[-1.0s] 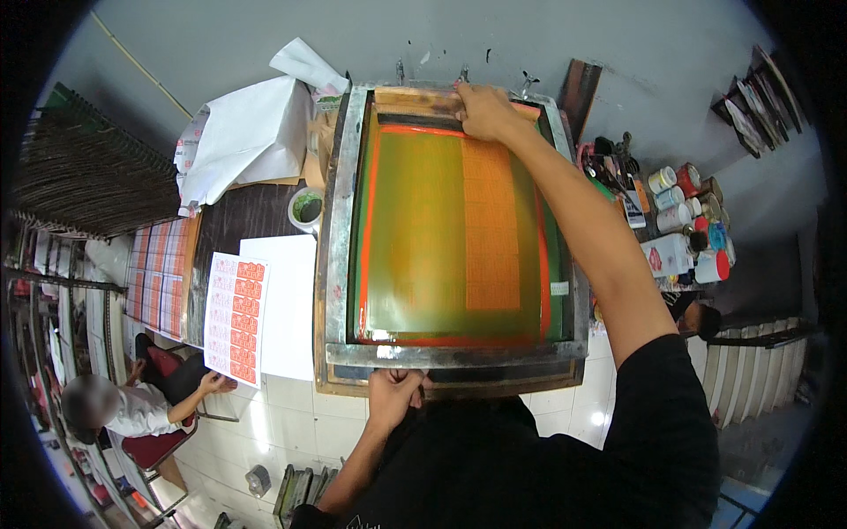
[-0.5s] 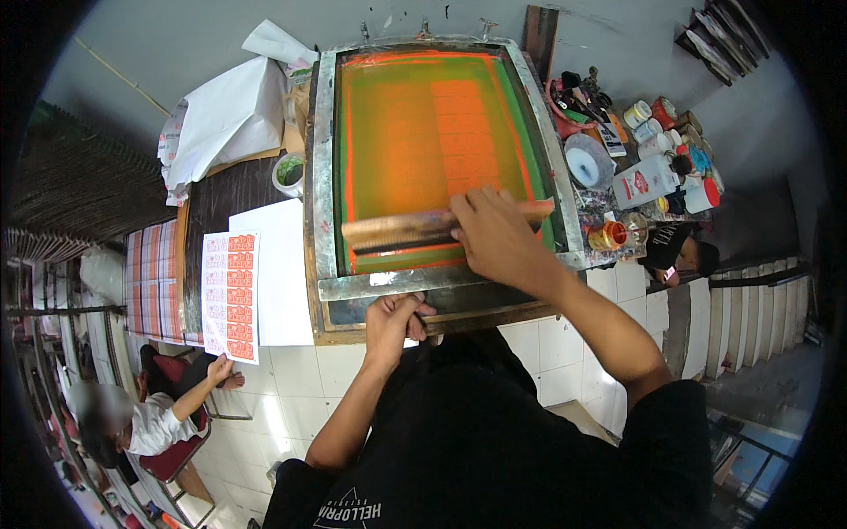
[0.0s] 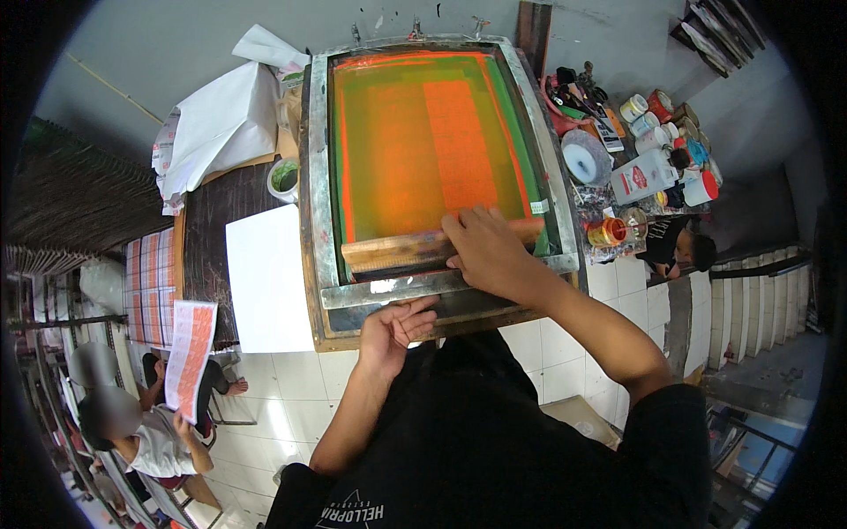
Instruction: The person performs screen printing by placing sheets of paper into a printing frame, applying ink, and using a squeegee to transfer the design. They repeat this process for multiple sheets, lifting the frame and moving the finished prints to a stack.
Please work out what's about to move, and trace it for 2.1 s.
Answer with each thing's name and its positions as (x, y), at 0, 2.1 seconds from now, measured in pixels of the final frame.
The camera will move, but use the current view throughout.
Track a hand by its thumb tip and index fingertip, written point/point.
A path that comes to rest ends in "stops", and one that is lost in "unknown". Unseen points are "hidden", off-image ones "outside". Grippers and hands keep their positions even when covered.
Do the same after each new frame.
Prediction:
metal screen printing frame with green and orange mesh: (434, 161) outside
left hand: (404, 308)/(421, 296) (381, 192)/(344, 155)
right hand: (454, 260)/(453, 231) outside

